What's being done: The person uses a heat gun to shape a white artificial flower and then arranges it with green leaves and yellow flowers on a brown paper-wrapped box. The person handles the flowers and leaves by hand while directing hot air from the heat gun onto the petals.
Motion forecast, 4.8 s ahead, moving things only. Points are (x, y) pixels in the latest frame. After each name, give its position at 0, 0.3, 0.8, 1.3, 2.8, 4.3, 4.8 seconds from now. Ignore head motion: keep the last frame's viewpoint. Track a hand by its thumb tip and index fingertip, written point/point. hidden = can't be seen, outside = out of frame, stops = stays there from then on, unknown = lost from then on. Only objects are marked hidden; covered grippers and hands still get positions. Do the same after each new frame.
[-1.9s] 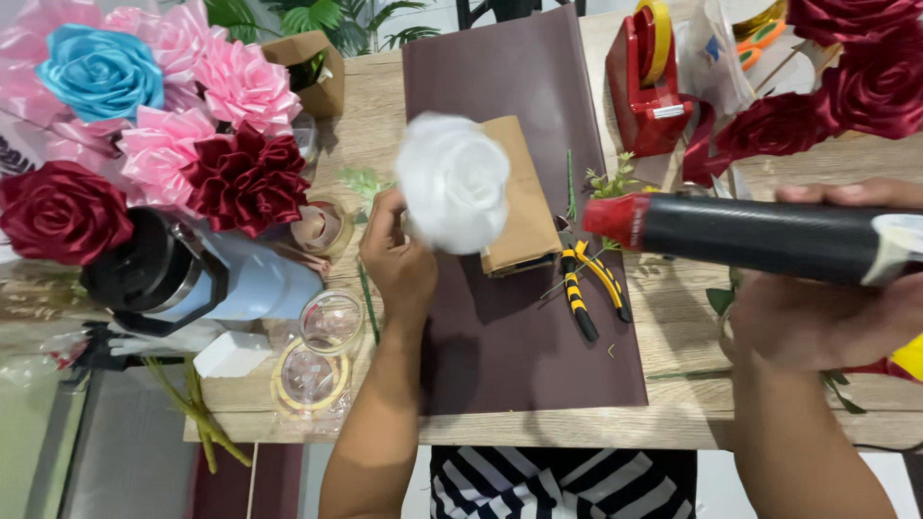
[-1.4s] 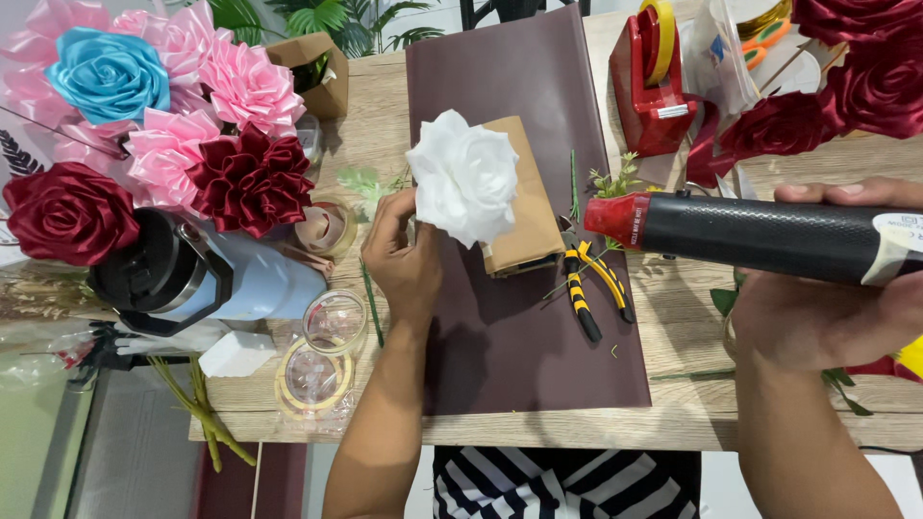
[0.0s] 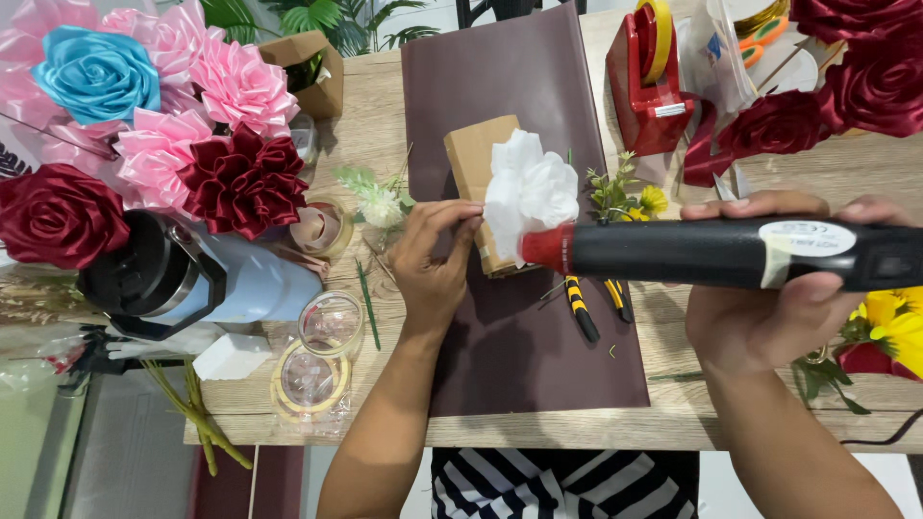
black heat gun with red nozzle: (728, 252) (743, 248) (758, 245) (744, 252) (741, 252) (751, 246) (757, 245)
white artificial rose on wire stem: (526, 195) (517, 190) (519, 193) (523, 194) (522, 199) (504, 199) (475, 194)
left hand: (477, 216)/(476, 209) (472, 214)/(470, 208) (468, 212)/(469, 209) (474, 215)/(472, 211) (464, 216)/(461, 215) (454, 219)/(453, 217) (433, 211)/(436, 209)
right hand: (829, 277)/(845, 221) (861, 277)/(877, 213) (893, 278)/(889, 203) (872, 280)/(872, 218) (867, 278)/(870, 216) (882, 276)/(886, 199) (899, 274)/(876, 197)

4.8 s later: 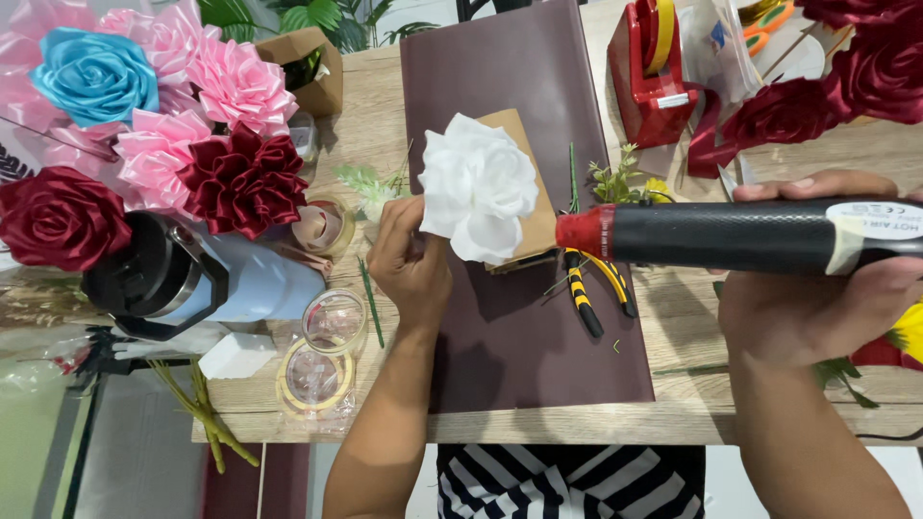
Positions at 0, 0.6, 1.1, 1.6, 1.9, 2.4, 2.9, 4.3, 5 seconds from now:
black heat gun with red nozzle: (764, 236) (806, 256) (809, 254) (779, 235) (753, 249) (683, 269) (726, 243) (720, 247) (705, 239)
white artificial rose on wire stem: (477, 187) (456, 222) (458, 222) (429, 267) (410, 250) (365, 156) (448, 141) (589, 160) (493, 124)
left hand: (435, 205)/(438, 204) (441, 219)/(442, 209) (443, 218)/(447, 206) (447, 225)/(455, 219) (449, 228)/(452, 224) (429, 203)/(437, 193) (481, 211)/(490, 204) (595, 120)/(596, 106) (411, 215)/(396, 190)
right hand: (911, 264)/(887, 185) outside/(915, 186) outside/(903, 173) outside/(871, 175) (915, 219)/(864, 216) (808, 218)/(780, 228) (844, 156)/(772, 133) (826, 168)/(767, 149) (808, 169)/(755, 158)

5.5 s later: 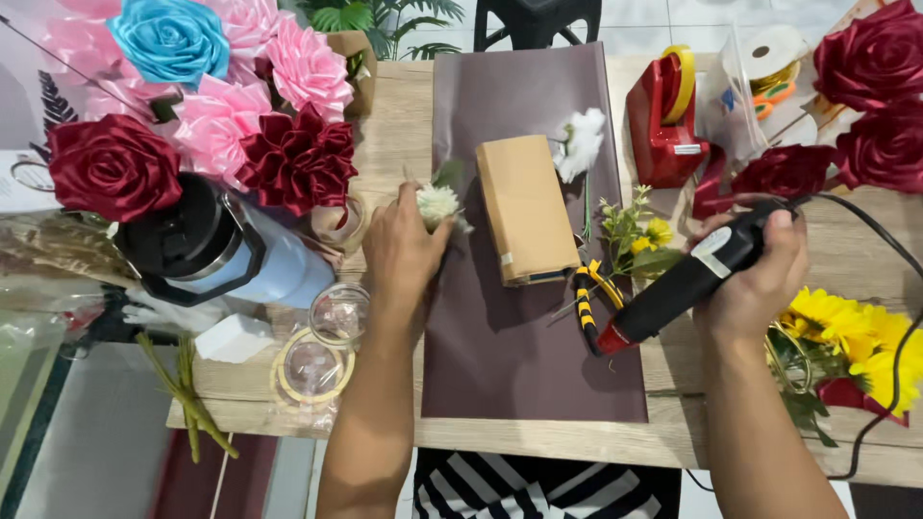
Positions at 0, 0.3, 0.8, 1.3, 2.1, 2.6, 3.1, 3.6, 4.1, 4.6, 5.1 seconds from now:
black heat gun with red nozzle: (695, 277) (697, 278) (697, 275) (692, 237) (765, 217) (761, 217) (767, 219) (771, 215) (762, 213) stops
cream flower sprig with green leaves: (437, 205) (466, 183) (513, 193) (534, 194) (545, 199) (542, 185) (546, 194) (540, 198) (497, 178) (518, 183) (540, 189)
left hand: (447, 219)/(419, 190) (461, 202)/(452, 179) (506, 220)/(497, 209) (525, 241)/(514, 215) (501, 221)/(514, 218) (508, 214)/(502, 201) (499, 215)/(513, 209) (495, 214)/(503, 190) (480, 230)/(483, 226) (487, 220)/(490, 204) (488, 206)/(488, 202)
right hand: (782, 218)/(744, 205) (787, 221)/(744, 206) (792, 219)/(744, 206) (748, 208)/(758, 208) (875, 232)/(810, 222) (848, 231)/(827, 206) (875, 229)/(821, 213) (875, 228)/(780, 230) (866, 226)/(777, 225) (872, 227)/(797, 217) (865, 223)/(791, 217)

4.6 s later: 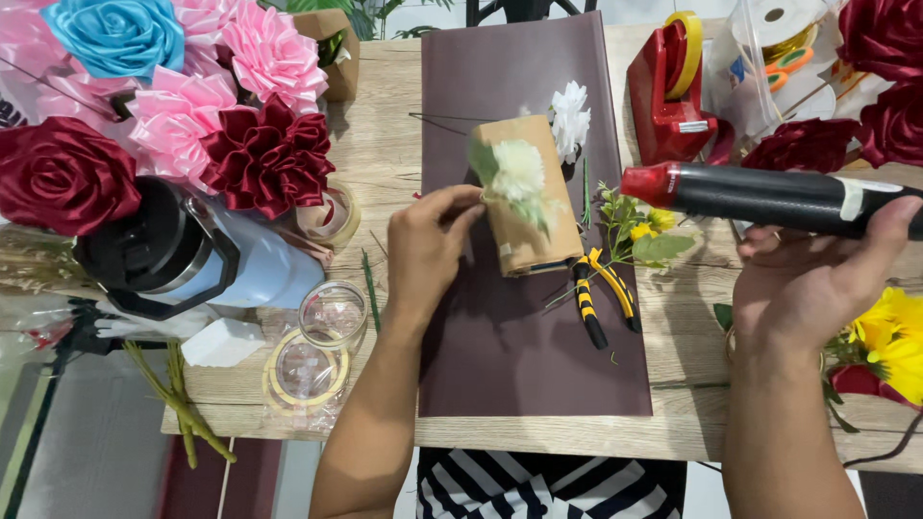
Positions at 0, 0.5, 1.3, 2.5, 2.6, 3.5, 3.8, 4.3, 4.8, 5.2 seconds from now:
black heat gun with red nozzle: (786, 198) (779, 200) (780, 201) (757, 209) (755, 207) (738, 228) (752, 211) (753, 212) (743, 229) (744, 224)
cream flower sprig with green leaves: (513, 170) (537, 177) (538, 185) (561, 201) (564, 203) (555, 200) (537, 176) (553, 179) (557, 188) (559, 192)
left hand: (481, 212)/(483, 195) (481, 198)/(481, 193) (484, 198)/(479, 196) (496, 207)/(498, 205) (497, 208)/(499, 206) (493, 208)/(495, 205) (488, 200)/(485, 199) (494, 206)/(492, 203) stops
right hand: (906, 213)/(818, 200) (898, 208)/(811, 201) (901, 211)/(811, 210) (873, 218)/(776, 192) (869, 218)/(784, 191) (837, 253)/(839, 200) (867, 244)/(851, 201) (875, 239)/(842, 194) (857, 241)/(837, 198) (862, 240)/(841, 185)

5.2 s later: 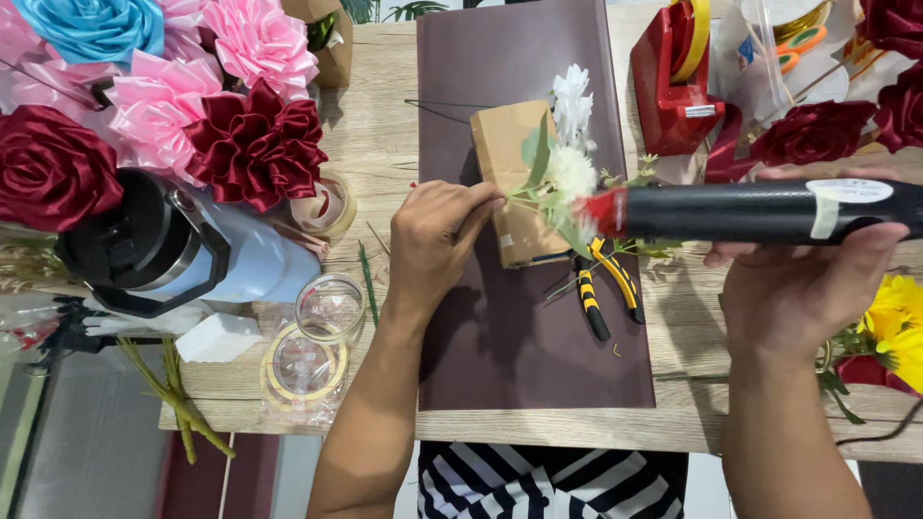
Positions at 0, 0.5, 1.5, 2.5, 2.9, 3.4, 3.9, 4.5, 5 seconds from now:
black heat gun with red nozzle: (757, 212) (746, 232) (783, 196) (798, 190) (797, 189) (799, 196) (791, 192) (797, 185) (787, 187)
cream flower sprig with green leaves: (564, 180) (565, 181) (546, 169) (536, 169) (535, 165) (529, 155) (534, 157) (525, 145) (534, 156)
left hand: (499, 203)/(496, 198) (498, 203)/(496, 196) (486, 195)/(489, 187) (484, 190)/(483, 183) (483, 188)/(482, 182) (471, 183)/(474, 184) stops
right hand: (886, 230)/(861, 171) (868, 248)/(842, 188) (922, 225)/(828, 166) outside/(818, 168) outside/(818, 167) outside/(817, 171) (919, 225)/(823, 165) (921, 221)/(821, 164) (912, 225)/(839, 163)

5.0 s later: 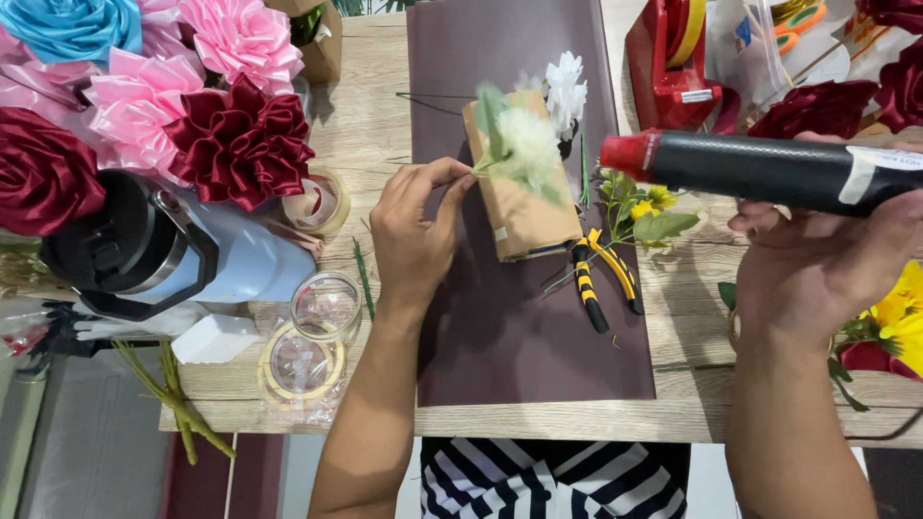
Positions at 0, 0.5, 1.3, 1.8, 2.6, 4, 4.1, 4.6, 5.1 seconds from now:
black heat gun with red nozzle: (783, 170) (772, 178) (769, 183) (767, 179) (763, 172) (794, 175) (788, 179) (787, 168) (785, 176)
cream flower sprig with green leaves: (524, 146) (531, 155) (529, 145) (532, 149) (526, 145) (525, 158) (524, 159) (532, 157) (534, 169)
right hand: (911, 207)/(836, 144) (906, 199)/(821, 150) (903, 204)/(859, 143) (892, 200)/(864, 145) (880, 170)/(823, 154) (919, 197)/(869, 158) (915, 197)/(859, 148) (889, 192)/(878, 158) (917, 207)/(873, 155)

